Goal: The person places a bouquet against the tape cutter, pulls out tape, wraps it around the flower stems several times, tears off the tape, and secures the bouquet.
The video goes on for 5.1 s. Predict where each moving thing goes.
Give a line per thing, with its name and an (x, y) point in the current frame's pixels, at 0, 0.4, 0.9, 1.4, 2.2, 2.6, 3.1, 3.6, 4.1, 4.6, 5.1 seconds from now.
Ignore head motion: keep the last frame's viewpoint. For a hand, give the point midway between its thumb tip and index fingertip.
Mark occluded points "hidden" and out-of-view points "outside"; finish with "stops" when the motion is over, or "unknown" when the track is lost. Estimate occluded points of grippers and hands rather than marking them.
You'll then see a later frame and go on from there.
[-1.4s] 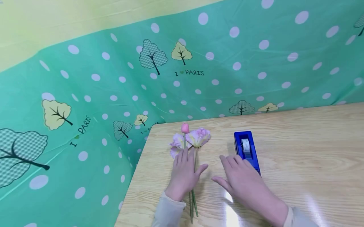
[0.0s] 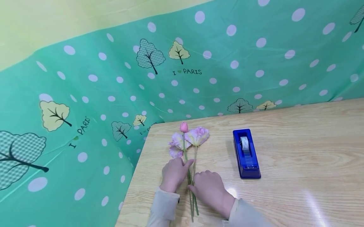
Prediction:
bouquet of pink and purple flowers: (188, 158) (188, 158) (188, 158) (190, 157) (188, 154) (187, 153) (187, 153) (188, 153) (190, 152) (189, 154) (197, 161)
left hand: (187, 166) (188, 168) (189, 172) (187, 170) (187, 167) (187, 166) (188, 164) (190, 163) (185, 153) (184, 149) (192, 156)
right hand: (192, 190) (191, 189) (188, 191) (189, 190) (191, 186) (190, 184) (187, 181) (191, 181) (194, 180) (196, 182) (212, 188)

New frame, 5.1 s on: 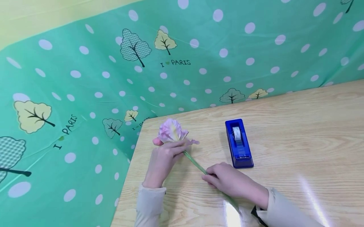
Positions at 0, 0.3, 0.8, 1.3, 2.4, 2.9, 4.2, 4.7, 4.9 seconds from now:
bouquet of pink and purple flowers: (189, 156) (195, 158) (205, 158) (217, 163) (225, 164) (231, 164) (237, 164) stops
left hand: (185, 151) (191, 153) (200, 156) (210, 162) (220, 166) (223, 163) (234, 167) (232, 165) (234, 163)
right hand: (207, 183) (217, 184) (231, 180) (246, 179) (256, 173) (261, 171) (272, 168) (259, 163) (251, 155)

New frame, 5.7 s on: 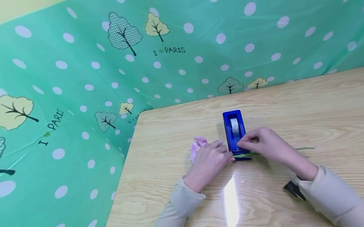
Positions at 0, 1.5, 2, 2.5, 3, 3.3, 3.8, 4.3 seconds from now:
right hand: (237, 147) (239, 159) (243, 165) (244, 165) (243, 164) (245, 164) (249, 161) (248, 155)

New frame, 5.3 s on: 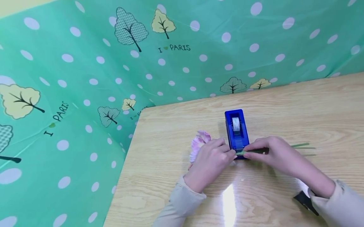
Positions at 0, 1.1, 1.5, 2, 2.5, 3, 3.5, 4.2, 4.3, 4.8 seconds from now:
left hand: (232, 157) (234, 163) (234, 162) (237, 162) (238, 162) (239, 161) (238, 162) (238, 159) (237, 158) (231, 158)
right hand: (244, 156) (241, 158) (241, 165) (242, 166) (247, 165) (248, 164) (245, 158) (247, 160) (247, 161) (245, 162)

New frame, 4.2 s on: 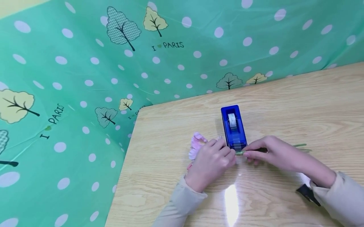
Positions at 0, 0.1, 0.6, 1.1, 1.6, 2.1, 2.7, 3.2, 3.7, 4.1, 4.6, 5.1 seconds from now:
left hand: (233, 155) (233, 154) (227, 155) (227, 155) (228, 158) (226, 155) (227, 155) (230, 159) (234, 158) (233, 156) (235, 164) (233, 163)

